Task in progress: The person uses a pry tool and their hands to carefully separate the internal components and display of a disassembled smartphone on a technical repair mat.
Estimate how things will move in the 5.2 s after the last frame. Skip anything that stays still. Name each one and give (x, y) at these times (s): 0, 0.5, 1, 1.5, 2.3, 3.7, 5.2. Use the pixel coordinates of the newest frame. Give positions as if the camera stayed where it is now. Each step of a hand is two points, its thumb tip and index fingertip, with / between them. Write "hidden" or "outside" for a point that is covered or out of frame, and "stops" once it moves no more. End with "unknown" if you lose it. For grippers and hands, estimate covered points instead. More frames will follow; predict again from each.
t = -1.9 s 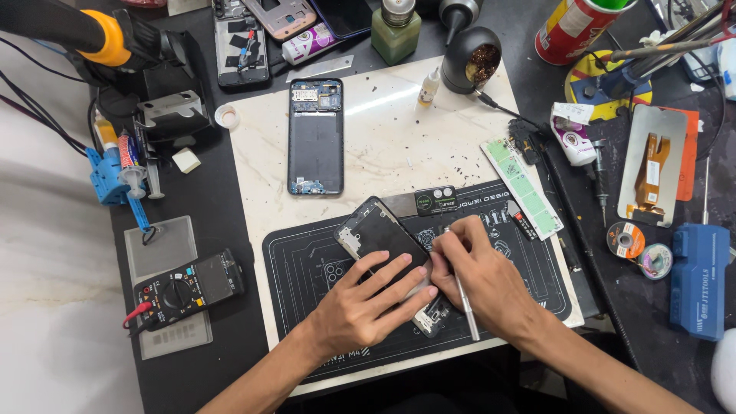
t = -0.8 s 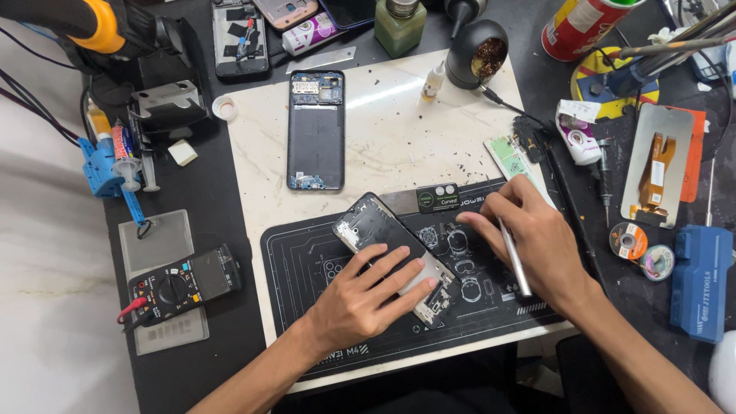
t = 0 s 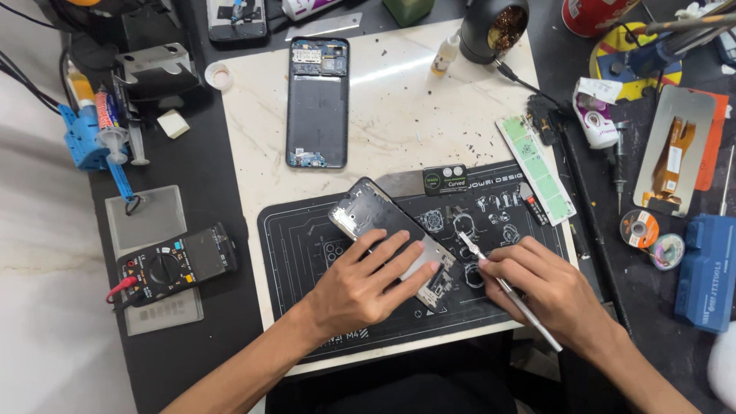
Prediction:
black and silver phone display frame: (394, 244) (395, 244) (398, 256) (409, 259) (410, 262) (405, 258) (404, 259)
silver craft knife pry tool: (509, 291) (521, 304) (520, 291) (511, 313) (506, 317) (488, 309) (486, 310)
left hand: (415, 280)/(434, 263) (419, 284)/(437, 267) (423, 296)/(440, 288) (423, 295)/(444, 277) (424, 298)/(442, 281) (407, 277)/(424, 259) (405, 276)/(424, 261)
right hand: (486, 282)/(488, 264) (493, 286)/(496, 272) (491, 275)/(496, 259) (479, 295)/(489, 285) (472, 302)/(482, 293) (457, 295)/(469, 284) (454, 295)/(464, 284)

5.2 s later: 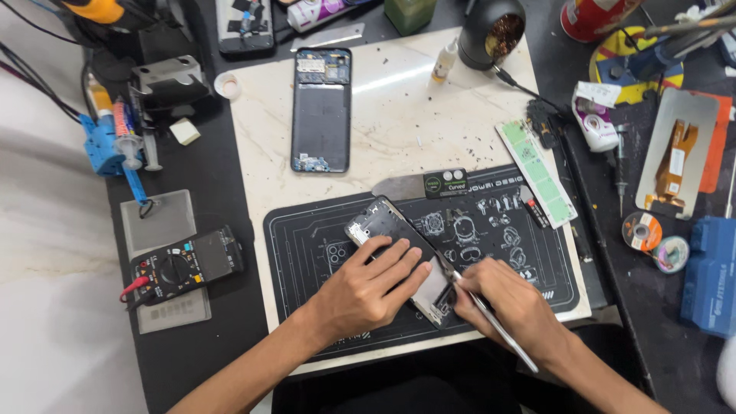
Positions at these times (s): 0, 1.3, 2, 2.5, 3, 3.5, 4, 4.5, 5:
silver craft knife pry tool: (488, 313) (501, 321) (482, 302) (490, 313) (492, 313) (488, 310) (485, 311) (487, 310) (475, 303)
left hand: (408, 278)/(426, 264) (405, 282)/(425, 263) (413, 290)/(430, 272) (412, 287)/(428, 272) (395, 281)/(417, 264) (391, 284)/(415, 262) (394, 285)/(415, 264) stops

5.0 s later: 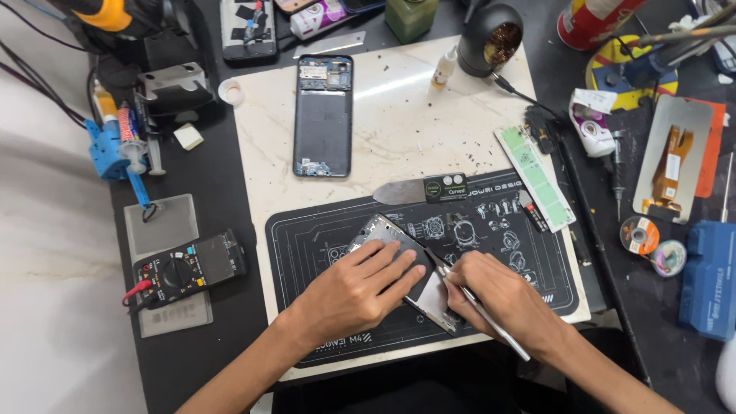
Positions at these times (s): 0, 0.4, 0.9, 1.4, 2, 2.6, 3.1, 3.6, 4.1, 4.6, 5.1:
silver craft knife pry tool: (477, 305) (499, 318) (493, 312) (501, 319) (504, 319) (503, 316) (501, 315) (493, 310) (486, 304) (483, 296) (492, 311)
right hand: (447, 296)/(459, 284) (464, 303)/(475, 293) (461, 298)/(468, 285) (466, 305)/(467, 283) (466, 303)/(472, 287) (464, 296)/(472, 286) (463, 299)/(467, 284) (458, 296)/(462, 279) (453, 291)/(455, 272) (450, 282)/(455, 267) (458, 297)/(463, 282)

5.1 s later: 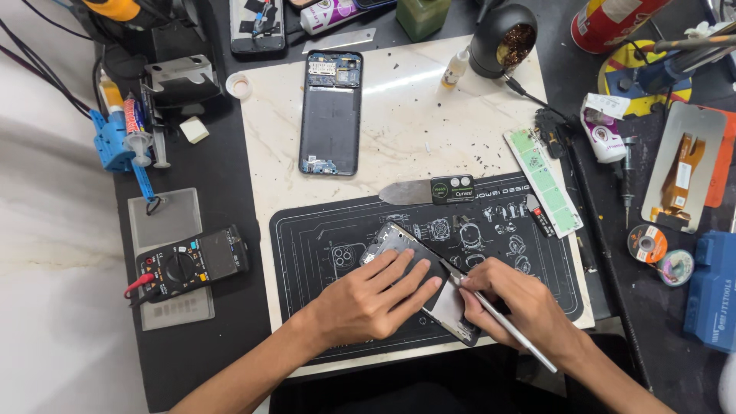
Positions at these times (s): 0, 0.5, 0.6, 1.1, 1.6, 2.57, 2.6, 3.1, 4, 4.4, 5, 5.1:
right hand: (464, 301)/(470, 287) (463, 304)/(469, 289) (462, 305)/(469, 289) (464, 306)/(472, 290) (457, 303)/(472, 292) (452, 299)/(464, 287) (453, 301)/(466, 289) (452, 304)/(464, 290) (451, 305)/(463, 289) (451, 302)/(467, 290) stops

